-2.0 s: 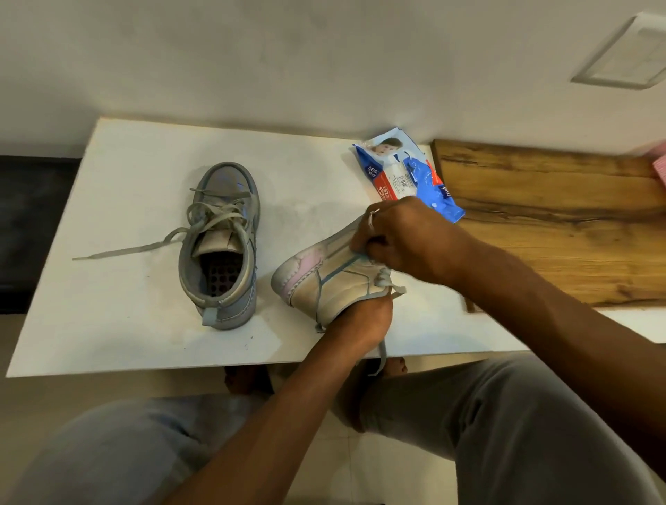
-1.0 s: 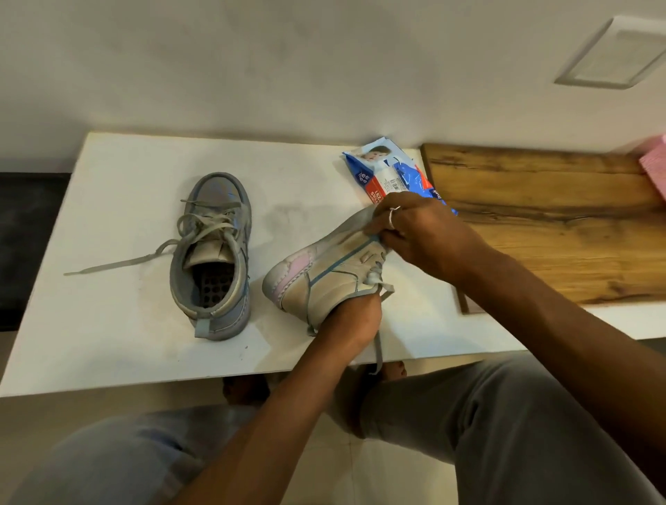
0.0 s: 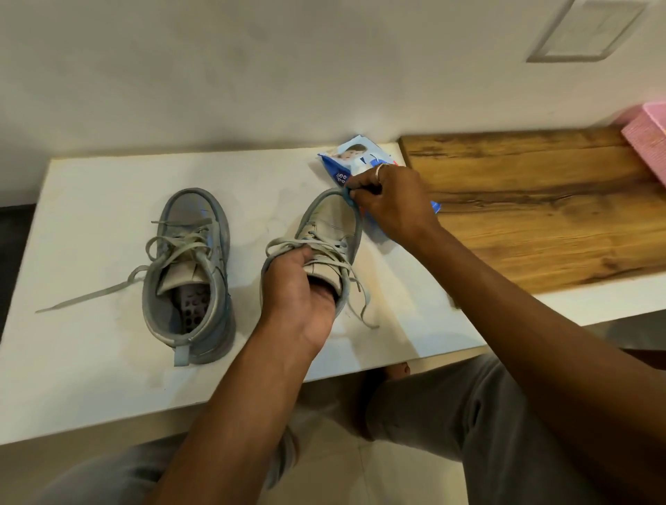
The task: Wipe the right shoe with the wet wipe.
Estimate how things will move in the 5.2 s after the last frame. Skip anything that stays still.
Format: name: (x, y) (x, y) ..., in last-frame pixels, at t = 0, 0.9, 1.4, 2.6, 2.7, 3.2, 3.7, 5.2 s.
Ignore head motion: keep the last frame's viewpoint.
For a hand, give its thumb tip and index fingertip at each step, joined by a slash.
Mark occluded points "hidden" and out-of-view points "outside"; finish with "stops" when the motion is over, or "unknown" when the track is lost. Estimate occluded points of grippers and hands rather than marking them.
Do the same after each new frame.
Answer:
grey sneaker with blue trim: (321, 248) (312, 256) (307, 255) (315, 256) (315, 260) (336, 275) (329, 274) (325, 278)
small blue wet wipe: (348, 192) (344, 264) (342, 249) (337, 258) (338, 257) (344, 238) (336, 240) (330, 239)
left hand: (316, 253)/(324, 233) (304, 255)/(320, 236) (298, 256)/(311, 239) (347, 271)/(330, 275) (344, 271)/(319, 271) (322, 262)/(349, 240) (318, 264)/(339, 243) (314, 267)/(329, 253)
right hand: (357, 192)/(347, 183) (349, 259)/(346, 255) (346, 245)/(341, 241) (344, 262)/(337, 252) (343, 268)/(336, 252) (351, 241)/(346, 233) (348, 239)/(338, 237) (341, 238)/(324, 228)

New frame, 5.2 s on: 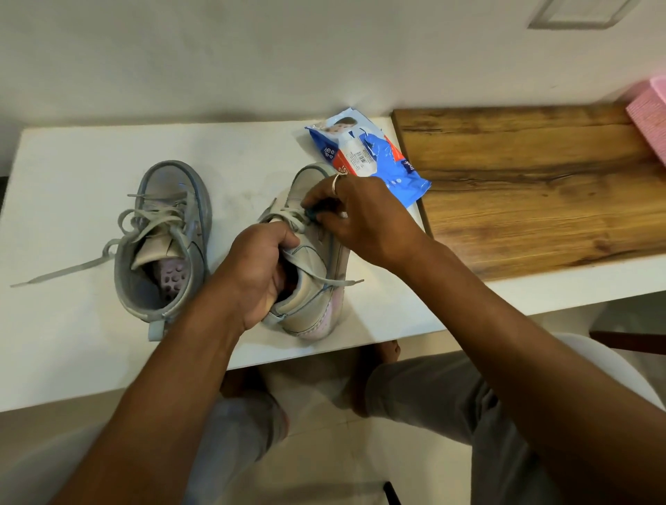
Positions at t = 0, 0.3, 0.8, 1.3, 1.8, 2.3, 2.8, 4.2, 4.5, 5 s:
grey sneaker with blue trim: (306, 255) (307, 255) (306, 252) (306, 252) (307, 253) (306, 254) (306, 255) (308, 240) (306, 246) (310, 246)
small blue wet wipe: (311, 214) (306, 247) (309, 227) (309, 220) (310, 221) (310, 230) (311, 223) hidden (308, 238) (329, 270)
left hand: (294, 244)/(311, 230) (293, 245)/(313, 225) (291, 244)/(307, 222) (290, 244)/(307, 222) (294, 244)/(308, 225) (292, 247)/(310, 225) (293, 247)/(309, 228) (284, 274)/(306, 239) (284, 274)/(306, 234) (289, 263)/(311, 232)
right hand: (323, 213)/(305, 203) (319, 246)/(303, 237) (320, 229)/(306, 220) (322, 224)/(311, 216) (319, 217)/(303, 213) (327, 225)/(305, 218) (326, 221)/(308, 212) (323, 293)/(310, 286) (316, 238)/(311, 227) (339, 268)/(337, 255)

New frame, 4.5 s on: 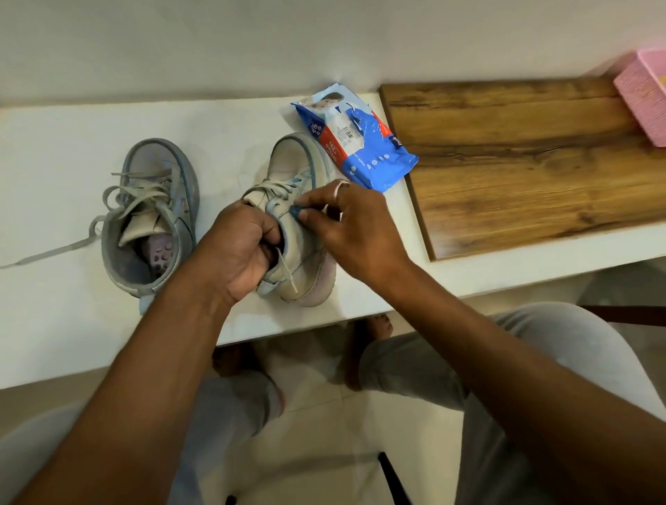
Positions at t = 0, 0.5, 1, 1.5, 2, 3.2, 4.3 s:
grey sneaker with blue trim: (293, 221) (297, 220) (294, 216) (296, 217) (303, 226) (293, 203) (297, 162)
small blue wet wipe: (295, 211) (316, 243) (308, 252) (278, 300) (328, 263) (291, 259) (338, 157)
left hand: (272, 248)/(293, 209) (276, 237)/(297, 205) (281, 231)/(302, 205) (284, 221)/(302, 200) (326, 233)/(322, 245) (286, 199)/(301, 184) (302, 159)/(307, 148)
right hand: (302, 211)/(296, 201) (325, 240)/(323, 228) (315, 255)/(315, 241) (285, 302)/(281, 288) (332, 263)/(332, 252) (310, 251)/(295, 246) (346, 166)/(349, 152)

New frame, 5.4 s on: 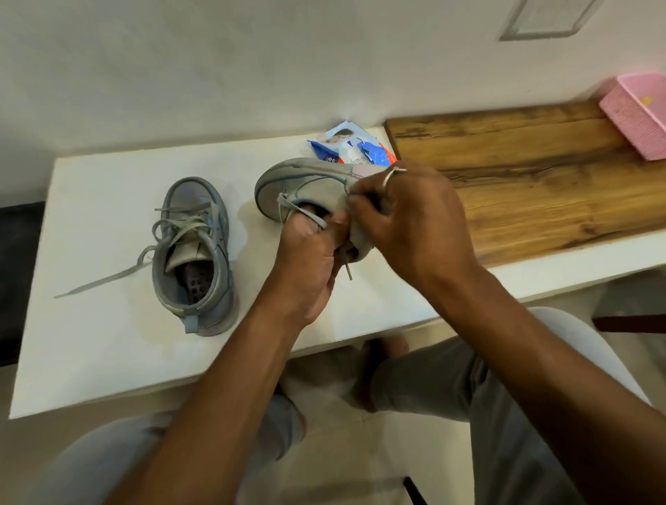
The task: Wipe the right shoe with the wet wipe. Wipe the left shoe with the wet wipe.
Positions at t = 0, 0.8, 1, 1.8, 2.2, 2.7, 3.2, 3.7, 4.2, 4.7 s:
grey sneaker with blue trim: (317, 196) (301, 215) (302, 217) (306, 244) stops
grey sneaker with blue trim: (194, 255) (194, 255) (194, 255) (187, 255) (186, 235) (199, 232) (177, 230) (146, 217) (162, 198) (153, 198)
small blue wet wipe: (349, 198) (357, 204) (343, 206) (298, 218) (294, 224) (253, 185) (203, 187) hidden hidden hidden
left hand: (348, 210)/(350, 189) (340, 251)/(333, 242) (348, 245)/(340, 237) (183, 257)/(186, 244) (155, 217)/(173, 211) (164, 236)/(183, 217) (182, 223)/(187, 206) (195, 221)/(186, 202) (209, 227)/(199, 198) (201, 228)/(186, 194)
right hand: (356, 190)/(353, 192) (361, 208)/(353, 184) (345, 203)/(334, 191) (299, 221)/(295, 204) (296, 224)/(292, 208) (259, 181)/(243, 155) (209, 186)/(198, 181) (193, 170)/(185, 158) (202, 140)/(195, 131) (198, 179)/(190, 172)

